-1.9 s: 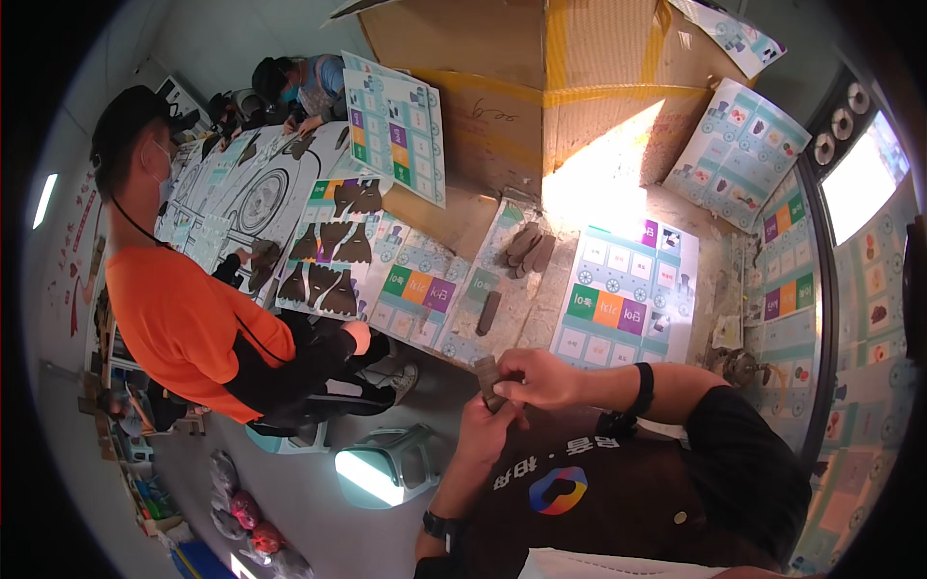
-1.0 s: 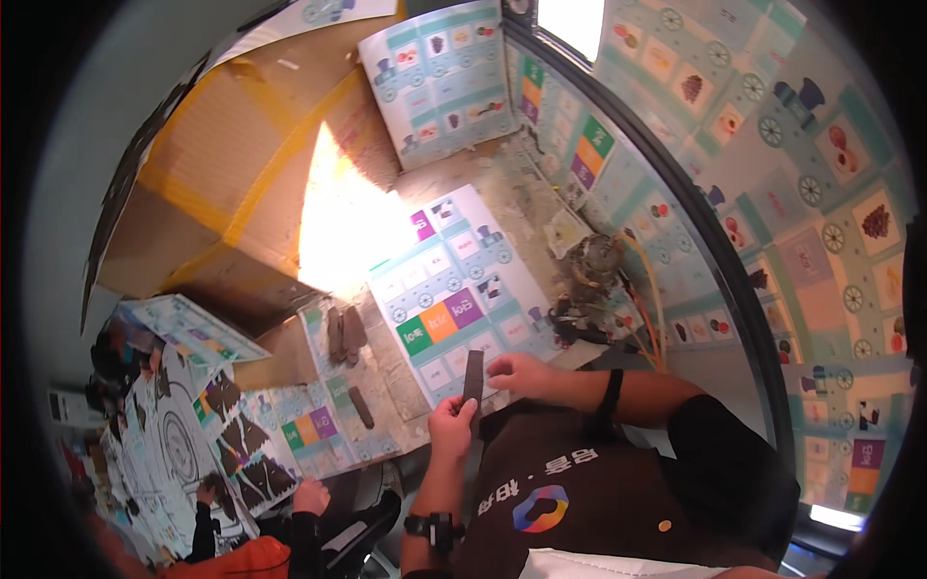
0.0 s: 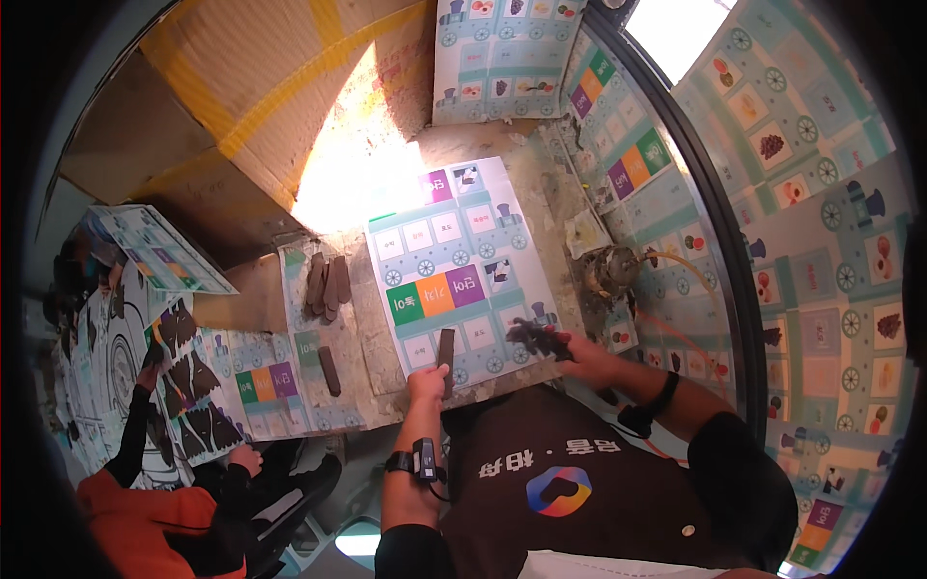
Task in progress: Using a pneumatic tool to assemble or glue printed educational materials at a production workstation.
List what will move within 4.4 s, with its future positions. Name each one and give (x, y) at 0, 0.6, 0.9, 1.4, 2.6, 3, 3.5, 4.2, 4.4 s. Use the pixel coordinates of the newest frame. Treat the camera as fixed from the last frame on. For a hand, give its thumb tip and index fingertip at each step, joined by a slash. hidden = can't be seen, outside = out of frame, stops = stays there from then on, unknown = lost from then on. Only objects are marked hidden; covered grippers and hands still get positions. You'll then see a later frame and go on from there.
pneumatic glue spray gun: (540, 339) (498, 353) (497, 357) (496, 359) (480, 369) (484, 380) (493, 371) (489, 379) (486, 381)
left hand: (448, 366)/(445, 369) (439, 373)/(431, 376) (434, 374)/(426, 373) (446, 370)/(434, 362) (451, 393)/(444, 371) (451, 394)/(444, 370) (449, 391)/(444, 371) (437, 371)/(440, 371) (435, 371)/(437, 370)
right hand: (558, 365)/(548, 344) (519, 373)/(509, 362) (517, 374)/(509, 363) (520, 376)/(511, 367) (511, 387)/(500, 377) (517, 391)/(505, 379) (521, 386)/(512, 375) (517, 397)/(504, 385) (516, 397)/(503, 384)

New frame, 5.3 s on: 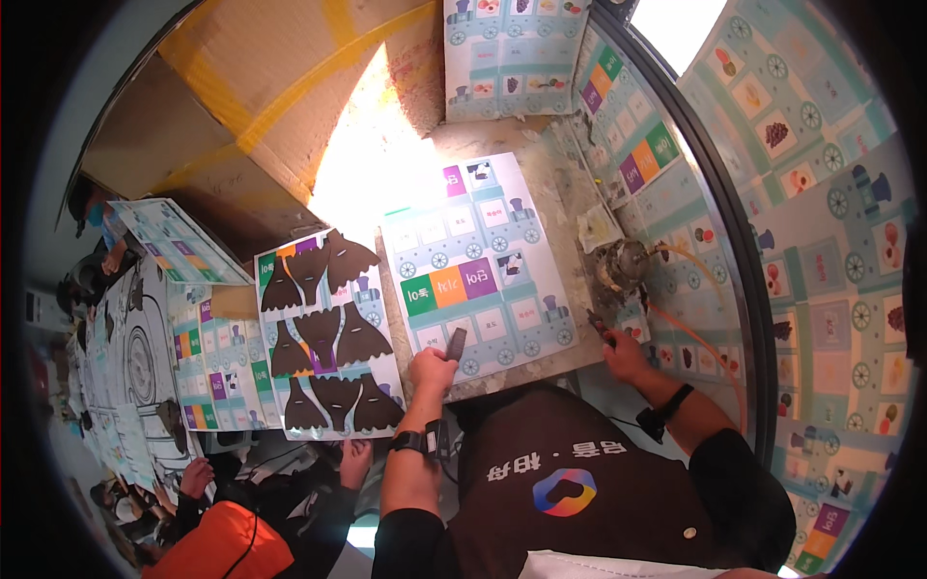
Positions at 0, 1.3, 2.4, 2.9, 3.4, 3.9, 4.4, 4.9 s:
brown leather strip: (455, 347) (265, 457) hidden hidden hidden hidden hidden hidden
pneumatic glue spray gun: (601, 329) (551, 316) (567, 310) (554, 309) (539, 313) (572, 327) (621, 335) (602, 348)
printed carrier sheet: (327, 339) (327, 339) (327, 339) (327, 339) (328, 348) (398, 317) (458, 289) (466, 277)
brown scalloped leather piece: (280, 288) (280, 288) (280, 288) (280, 288) (277, 297) (340, 256) (397, 239) (405, 232)
brown scalloped leather piece: (307, 271) (307, 271) (307, 271) (307, 271) (309, 278) (385, 236) (432, 216) (440, 213)
brown scalloped leather piece: (348, 259) (348, 259) (348, 259) (348, 259) (348, 261) (436, 225) (479, 199) (481, 200)
brown scalloped leather piece: (336, 398) (336, 398) (336, 398) (336, 398) (342, 405) (411, 388) (473, 354) (485, 337)
left hand: (452, 365)/(443, 358) (261, 458)/(265, 460) (265, 447)/(270, 444) (348, 433)/(351, 430) (343, 440)/(329, 430) (398, 433)/(386, 418) (461, 399)/(460, 388) (435, 395)/(439, 400)
right hand: (604, 348)/(604, 333) (547, 347)/(559, 319) (562, 335)/(567, 309) (548, 344)/(564, 312) (549, 347)/(548, 321) (582, 358)/(584, 323) (622, 367)/(630, 332) (604, 374)/(614, 343)

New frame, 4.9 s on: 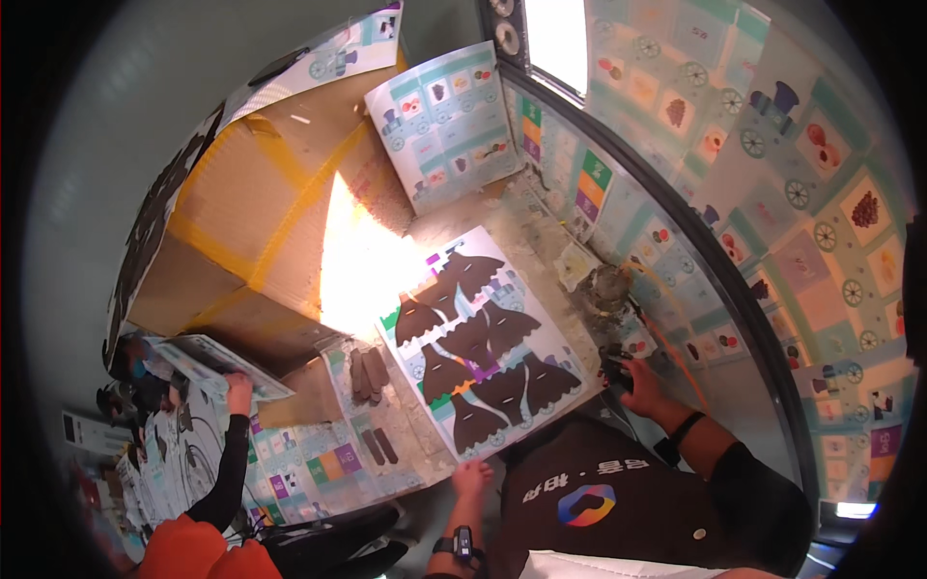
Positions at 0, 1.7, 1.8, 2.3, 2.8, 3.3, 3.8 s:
pneumatic glue spray gun: (616, 371) (596, 293) (598, 295) (597, 294) (600, 295) (567, 293) (445, 309)
left hand: (478, 455)/(483, 459) (594, 354)/(605, 359) (593, 354)/(604, 357) (593, 358)/(606, 359) (595, 360)/(608, 362) (561, 356)/(573, 357) (450, 358)/(427, 336)
right hand: (625, 393)/(626, 362) (588, 314)/(596, 303) (588, 314)/(594, 304) (588, 315)/(594, 301) (594, 317)/(600, 303) (564, 317)/(564, 309) (449, 325)/(450, 319)

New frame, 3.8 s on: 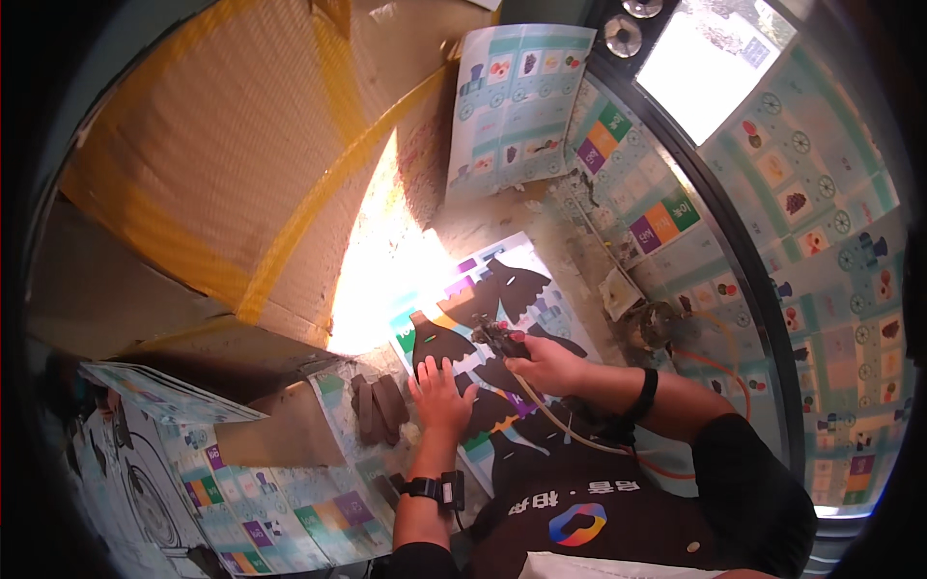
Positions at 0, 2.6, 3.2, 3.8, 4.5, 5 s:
pneumatic glue spray gun: (501, 342) (518, 321) (518, 315) (586, 298) (571, 292) (552, 288)
left hand: (474, 387)/(445, 360) (504, 368)/(487, 333) (502, 370)/(487, 333) (535, 353)/(518, 320) (540, 357)/(518, 320) (550, 344)/(527, 308)
right hand: (512, 364)/(504, 353) (524, 339)/(522, 332) (522, 332)/(522, 326) (586, 316)/(581, 313) (574, 310)/(567, 304) (556, 302)/(554, 300)

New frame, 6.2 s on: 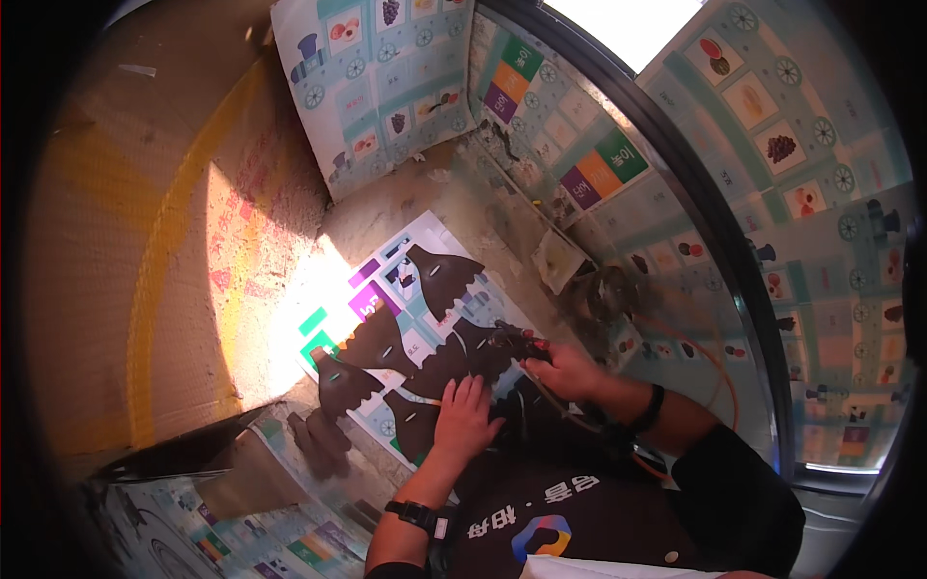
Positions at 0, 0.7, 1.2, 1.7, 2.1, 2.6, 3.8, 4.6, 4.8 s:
pneumatic glue spray gun: (519, 345) (512, 358) (517, 352) (504, 391) (479, 401) (481, 394) (440, 410) (506, 452) (488, 460)
left hand: (500, 420)/(485, 380) (514, 412)/(494, 372) (513, 411)/(493, 373) (481, 437)/(464, 400) (483, 440)/(466, 401) (486, 437)/(465, 400) (467, 453)/(431, 433) (482, 490)/(476, 473) unknown
right hand: (527, 361)/(520, 352) (523, 373)/(520, 363) (528, 366)/(522, 355) (514, 406)/(507, 397) (495, 414)/(489, 402) (497, 408)/(494, 397) (451, 427)/(454, 415) (520, 466)/(514, 453) (503, 475)/(499, 463)

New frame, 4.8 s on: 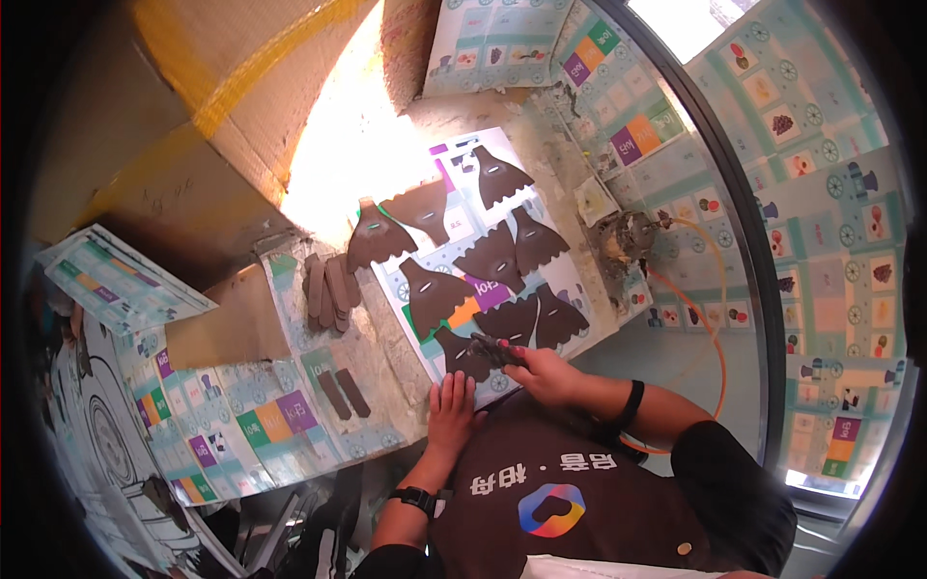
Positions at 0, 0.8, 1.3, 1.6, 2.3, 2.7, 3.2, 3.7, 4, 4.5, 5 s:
pneumatic glue spray gun: (497, 352) (498, 362) (554, 341) (534, 336) (547, 337) (584, 324) (569, 324) (571, 321) (595, 314) (611, 307) (609, 307)
right hand: (508, 370)/(505, 361) (513, 376)/(512, 365) (562, 358)/(559, 352) (546, 351)/(545, 346) (558, 353)/(556, 349) (592, 339)/(588, 331) (582, 338)/(579, 332) (585, 334)/(582, 328) (601, 330)/(597, 323) (614, 325)/(618, 301) (612, 328)/(619, 301)

